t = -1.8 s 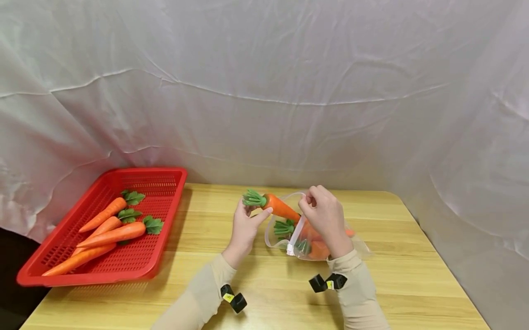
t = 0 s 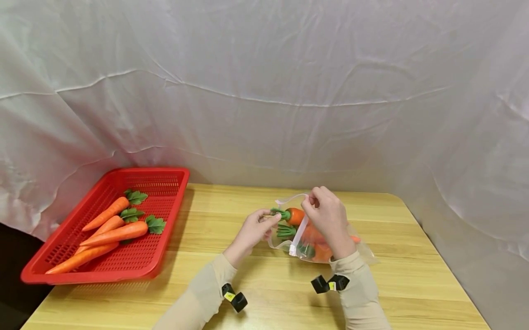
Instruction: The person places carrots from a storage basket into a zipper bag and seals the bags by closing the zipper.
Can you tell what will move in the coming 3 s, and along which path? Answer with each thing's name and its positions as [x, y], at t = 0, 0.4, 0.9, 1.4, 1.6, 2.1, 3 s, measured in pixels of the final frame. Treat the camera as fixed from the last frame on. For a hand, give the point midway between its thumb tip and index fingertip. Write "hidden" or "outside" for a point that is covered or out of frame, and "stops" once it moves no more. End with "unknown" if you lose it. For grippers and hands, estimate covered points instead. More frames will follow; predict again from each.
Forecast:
orange carrot with green stalks: [304, 221] [305, 222] [312, 228] stops
left hand: [279, 215] [275, 216] [284, 222] [283, 220] [280, 219] [260, 214] [214, 201]

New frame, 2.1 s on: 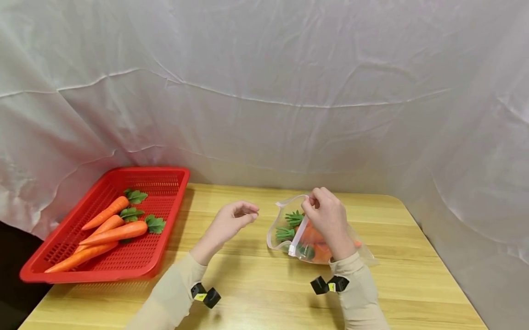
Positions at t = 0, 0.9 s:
left hand: [260, 214] [214, 201]

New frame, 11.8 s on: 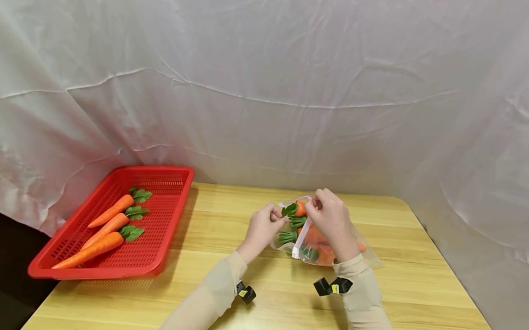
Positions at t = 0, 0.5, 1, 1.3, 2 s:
left hand: [286, 219] [275, 217] [258, 215] [242, 214] unknown

